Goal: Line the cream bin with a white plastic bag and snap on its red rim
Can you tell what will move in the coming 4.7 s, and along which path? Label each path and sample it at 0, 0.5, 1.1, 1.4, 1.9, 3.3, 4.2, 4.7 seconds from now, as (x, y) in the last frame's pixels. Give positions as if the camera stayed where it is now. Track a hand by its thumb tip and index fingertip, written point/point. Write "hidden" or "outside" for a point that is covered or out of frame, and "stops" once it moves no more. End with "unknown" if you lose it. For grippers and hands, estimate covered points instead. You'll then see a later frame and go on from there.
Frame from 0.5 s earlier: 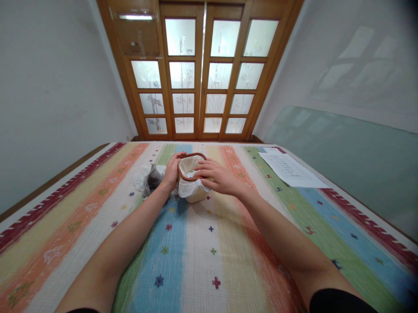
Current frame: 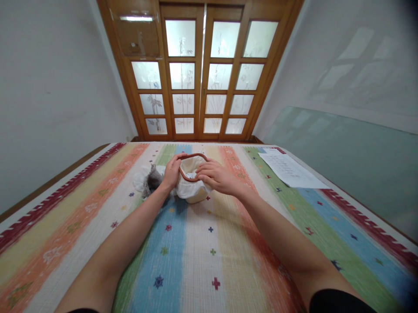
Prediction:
white plastic bag: (191, 183) (188, 183) (188, 183) (190, 183) (190, 184) (201, 172) stops
left hand: (182, 160)/(187, 156) (181, 161)/(187, 156) (180, 160)/(187, 157) (181, 160)/(187, 157) (190, 160)/(191, 154) (197, 187)/(179, 157) (204, 182)/(182, 155) (198, 184)/(180, 157)
right hand: (199, 177)/(196, 180) (194, 184)/(194, 182) (190, 182)/(192, 175) (195, 168)/(192, 161) (194, 167)/(192, 161) (225, 151)/(215, 144) (212, 155)/(204, 153) (215, 170)/(214, 153)

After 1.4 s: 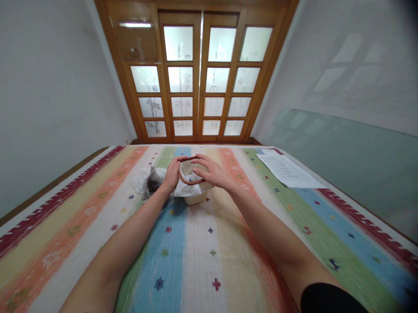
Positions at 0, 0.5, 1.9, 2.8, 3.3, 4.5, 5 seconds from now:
cream bin: (195, 192) (193, 193) (198, 186) (199, 186) (197, 187) (165, 164) (155, 161)
white plastic bag: (189, 184) (189, 185) (200, 174) (200, 174) (197, 175) (166, 158) (154, 156)
red bin rim: (193, 170) (191, 169) (198, 166) (198, 167) (196, 167) (163, 148) (152, 146)
left hand: (180, 161)/(186, 158) (189, 162)/(190, 156) (196, 188)/(178, 159) (202, 183)/(181, 157) (196, 185)/(179, 159) (163, 188)/(160, 181) (161, 187)/(160, 180)
right hand: (194, 169)/(191, 163) (192, 169)/(191, 162) (222, 153)/(213, 146) (210, 157)/(203, 155) (213, 171)/(212, 155) (169, 172)/(174, 166) (158, 177)/(158, 175)

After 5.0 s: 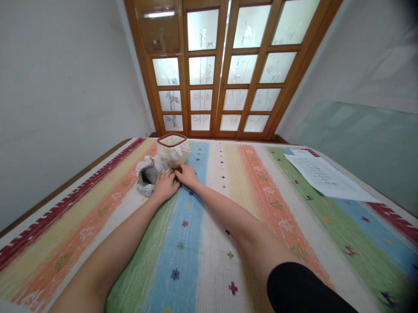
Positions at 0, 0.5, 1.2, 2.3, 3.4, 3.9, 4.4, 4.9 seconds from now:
left hand: (179, 181)/(178, 175) (187, 182)/(187, 177) (217, 188)/(217, 177) (215, 188)/(215, 178) (213, 185)/(214, 180) (213, 186)/(214, 179) stops
right hand: (177, 171)/(177, 169) (204, 182)/(200, 182) (224, 188)/(221, 178) (223, 188)/(222, 178) unknown

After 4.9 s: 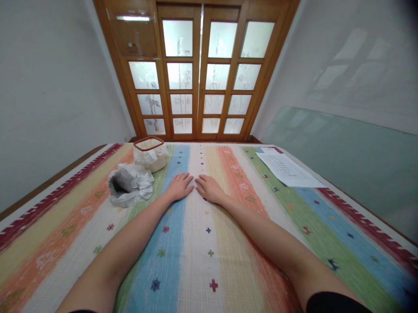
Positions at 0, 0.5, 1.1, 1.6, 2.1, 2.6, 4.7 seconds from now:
cream bin: (152, 159) (152, 159) (152, 159) (152, 159) (152, 159) (152, 159) (185, 168)
white plastic bag: (150, 154) (150, 154) (150, 154) (150, 154) (150, 154) (150, 154) (184, 162)
red bin rim: (149, 143) (149, 143) (149, 143) (149, 143) (149, 143) (149, 143) (186, 151)
crumpled grey-white bag: (130, 184) (130, 184) (130, 184) (130, 184) (130, 184) (130, 184) (158, 178)
right hand: (197, 188)/(195, 180) (197, 189)/(197, 179) (197, 190)/(198, 178) (197, 190)/(197, 178) (197, 190)/(197, 178) (197, 190)/(197, 178) (198, 161)/(194, 158)

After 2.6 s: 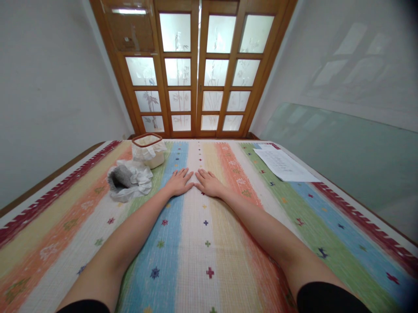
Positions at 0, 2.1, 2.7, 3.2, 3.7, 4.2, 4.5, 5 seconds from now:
cream bin: (150, 155) (184, 163) (200, 164) (200, 165) (201, 164) (200, 166) stops
white plastic bag: (149, 150) (183, 158) (200, 159) (199, 160) (201, 160) (198, 161) stops
red bin rim: (148, 140) (185, 147) (201, 148) (200, 148) (201, 148) (201, 148) (201, 148) (198, 138)
crumpled grey-white bag: (129, 180) (157, 173) (177, 171) (174, 171) (168, 166) (164, 168) stops
left hand: (194, 184)/(193, 173) (161, 175)/(157, 165) (181, 170)/(178, 162) (178, 166)/(173, 156) (183, 175)/(183, 169) (191, 171)/(185, 156) (192, 173)/(187, 154) (186, 166)/(184, 155)
right hand: (195, 185)/(196, 174) (196, 156)/(193, 153) (212, 157)/(208, 153) (211, 158)/(208, 154) (214, 155)/(209, 150) (203, 156)/(201, 157) (203, 156)/(202, 157) (204, 152)/(200, 152)

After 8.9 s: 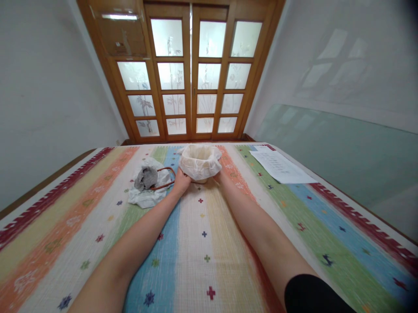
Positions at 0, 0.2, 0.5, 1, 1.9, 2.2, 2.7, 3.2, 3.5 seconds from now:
white plastic bag: (200, 163) (202, 160) (199, 159) (193, 157) (190, 159) (187, 157) (189, 155) (183, 163) hidden
left hand: (194, 173)/(188, 161) (193, 171)/(186, 158) (193, 169)/(184, 155) (193, 162)/(182, 148) (192, 166)/(191, 154) (187, 158)/(185, 156) (185, 158)/(189, 156) (190, 163)/(186, 158) unknown

